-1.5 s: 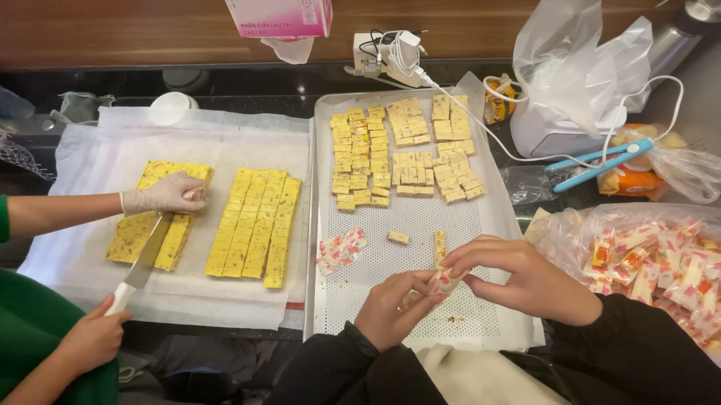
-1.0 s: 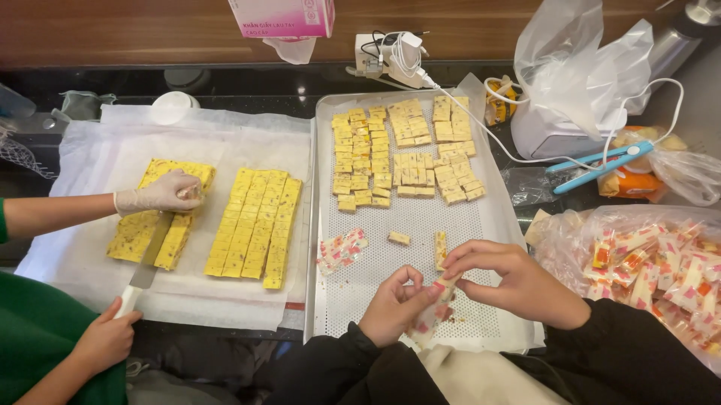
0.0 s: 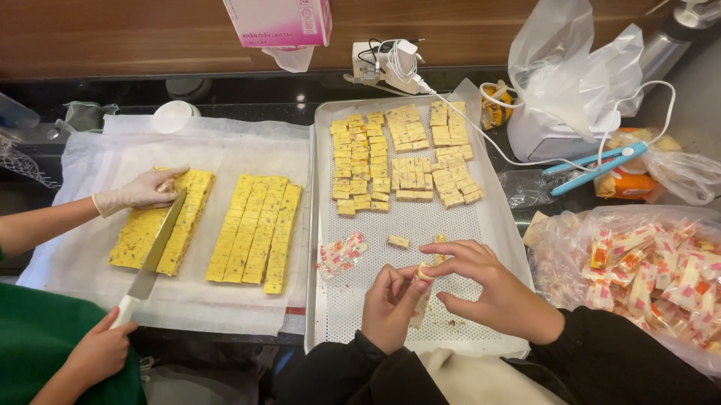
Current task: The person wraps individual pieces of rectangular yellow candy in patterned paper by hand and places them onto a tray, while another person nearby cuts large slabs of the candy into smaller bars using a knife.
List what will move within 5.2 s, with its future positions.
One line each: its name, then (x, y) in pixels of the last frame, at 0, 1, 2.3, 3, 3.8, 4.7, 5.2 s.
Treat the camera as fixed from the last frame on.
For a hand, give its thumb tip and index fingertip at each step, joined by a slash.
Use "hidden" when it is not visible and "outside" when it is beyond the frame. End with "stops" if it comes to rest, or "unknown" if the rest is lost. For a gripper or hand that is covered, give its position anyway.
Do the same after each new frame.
first floral candy wrapper: (420, 300) (437, 277) (439, 289) (437, 291) (418, 284) hidden hidden
first yellow candy piece: (425, 276) (441, 271) (436, 289) (433, 290) (416, 286) hidden hidden
left hand: (420, 282)/(396, 297) (438, 288)/(437, 272) (448, 293)/(442, 263) (443, 293)/(446, 288) (441, 276)/(435, 263) (607, 270)/(601, 234) (340, 256)/(336, 254)
right hand: (439, 298)/(424, 280) (454, 278)/(450, 265) (441, 311)/(428, 299) (520, 248)/(522, 238) (481, 273)/(468, 258) (486, 285)/(483, 272) (485, 292)/(476, 285)

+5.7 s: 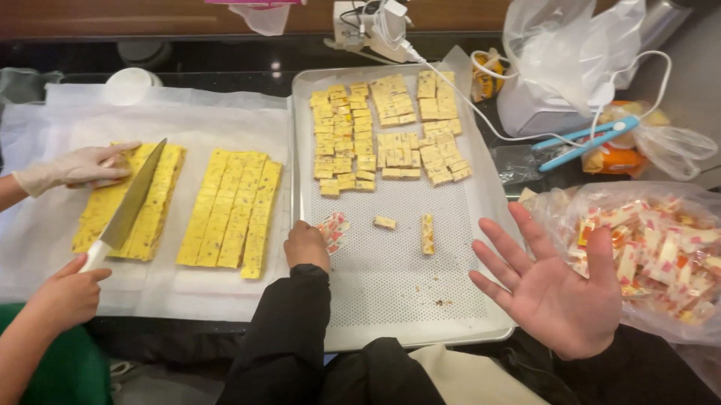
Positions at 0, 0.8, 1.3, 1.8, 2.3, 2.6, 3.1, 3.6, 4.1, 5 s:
second yellow candy piece: (384, 223) (384, 223) (384, 223) (384, 223) (384, 223) (384, 223) (384, 223) (438, 225) (463, 247) (507, 245)
second floral candy wrapper: hidden (434, 285) (444, 243) (472, 267) (454, 264) (443, 270) (396, 267) (410, 267) (442, 265) (473, 264)
left hand: (312, 240)/(316, 244) (428, 274)/(411, 271) (441, 247)/(425, 244) (451, 275)/(451, 271) (442, 267)/(441, 264) (435, 274)/(429, 268) (397, 271)/(393, 271) (411, 272)/(405, 278) (444, 274)/(435, 273) (472, 277)/(463, 273)
right hand: (606, 230)/(510, 207) (443, 268)/(443, 258) (459, 249)/(458, 233) (497, 276)/(482, 268) (470, 287)/(450, 268) (460, 285)/(438, 270) (414, 237)/(410, 233) (446, 235)/(435, 216) (478, 249)/(466, 241) (525, 250)/(508, 239)

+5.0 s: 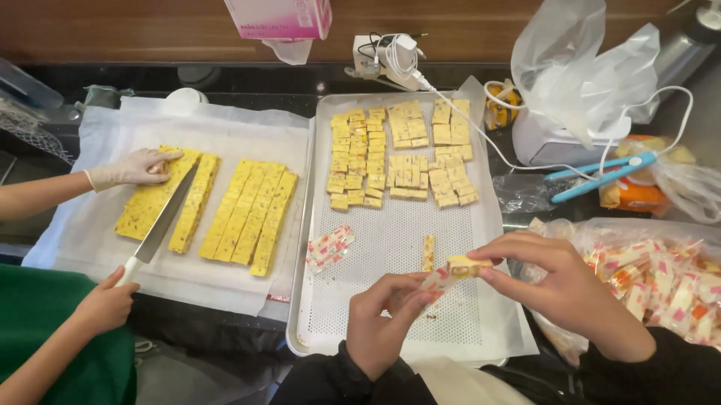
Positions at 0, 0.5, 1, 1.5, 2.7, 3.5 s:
second yellow candy piece: (469, 267) (448, 276) (437, 277) hidden hidden hidden
second floral candy wrapper: (434, 282) (435, 281) (431, 288) (441, 302) hidden hidden
left hand: (429, 295)/(424, 291) (430, 289)/(427, 285) (432, 286)/(409, 293) (437, 301)/(404, 309) (348, 249)/(340, 238) (381, 261)/(367, 271)
right hand: (482, 273)/(469, 261) (468, 279)/(451, 268) (449, 289)/(438, 270) (452, 308)/(445, 296) (602, 259)/(586, 256) (459, 266)/(452, 244)

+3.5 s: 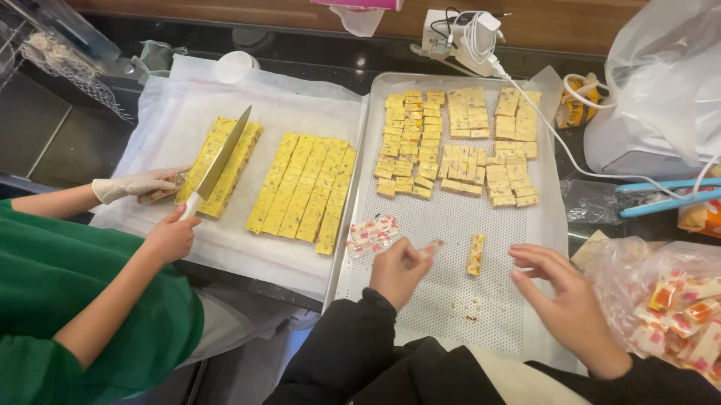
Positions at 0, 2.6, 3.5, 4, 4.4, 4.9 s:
third yellow candy piece: (478, 244) (478, 244) (478, 244) (471, 254) (459, 242) (475, 235)
third floral candy wrapper: (429, 249) (488, 256) (464, 290) (438, 283) (441, 285) (466, 302)
right hand: (517, 277)/(511, 253) (511, 281)/(505, 274) (472, 310)/(457, 293) (486, 261)/(462, 252) (469, 248)/(462, 244) (474, 247)/(468, 239)

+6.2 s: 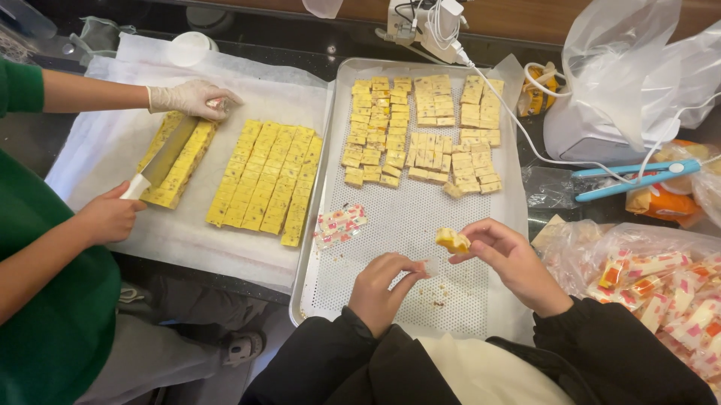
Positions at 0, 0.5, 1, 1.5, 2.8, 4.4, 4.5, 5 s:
third yellow candy piece: (452, 240) (449, 257) (442, 265) (437, 262) hidden hidden hidden hidden
third floral candy wrapper: (424, 269) (430, 268) (428, 275) (422, 284) (429, 264) hidden hidden hidden
left hand: (424, 275)/(421, 272) (428, 280)/(427, 273) (430, 279)/(428, 281) (424, 274)/(402, 275) (435, 265)/(409, 273) (339, 224)/(335, 222) (343, 223)/(334, 222) (383, 244)/(374, 249)
right hand: (467, 246)/(459, 241) (459, 262)/(453, 255) (452, 276)/(441, 272) (443, 276)/(460, 245) (464, 270)/(456, 262) (608, 261)/(636, 224) (547, 262)/(561, 220) (448, 269)/(436, 241)

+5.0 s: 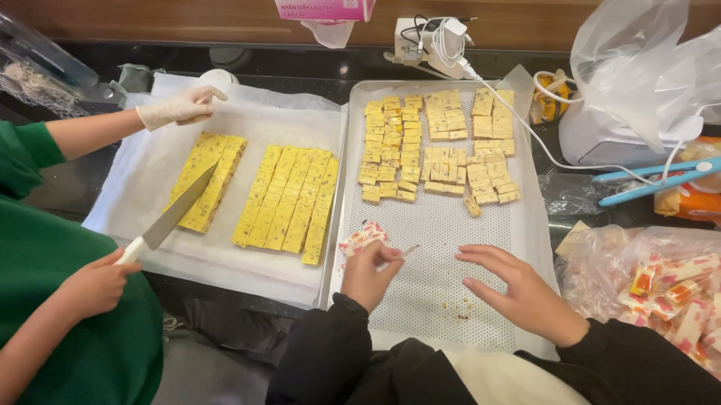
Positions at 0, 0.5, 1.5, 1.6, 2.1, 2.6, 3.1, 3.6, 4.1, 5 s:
fourth yellow candy piece: (472, 206) (472, 206) (472, 206) (472, 206) (470, 207) (472, 240) (474, 260) (480, 274) (472, 264) (461, 268)
fourth floral candy wrapper: (403, 253) (449, 277) (443, 273) (436, 270) (419, 268) (431, 270) (451, 283) (456, 290) (455, 283) (445, 279)
left hand: (401, 261)/(393, 267) (451, 280)/(423, 283) (439, 276)/(433, 271) (433, 276)/(429, 275) (427, 279)/(418, 274) (437, 280)/(431, 276) (450, 288)/(441, 286) (450, 292)/(446, 290) (451, 293)/(447, 289) (446, 286)/(440, 285)
right hand: (466, 284)/(453, 257) (474, 278)/(461, 252) (453, 301)/(431, 280) (453, 291)/(428, 275) (469, 217)/(477, 216) (482, 224)/(474, 249) (485, 248)/(467, 260) (488, 262)/(470, 270) (481, 254)/(466, 256) (470, 267)/(457, 263)

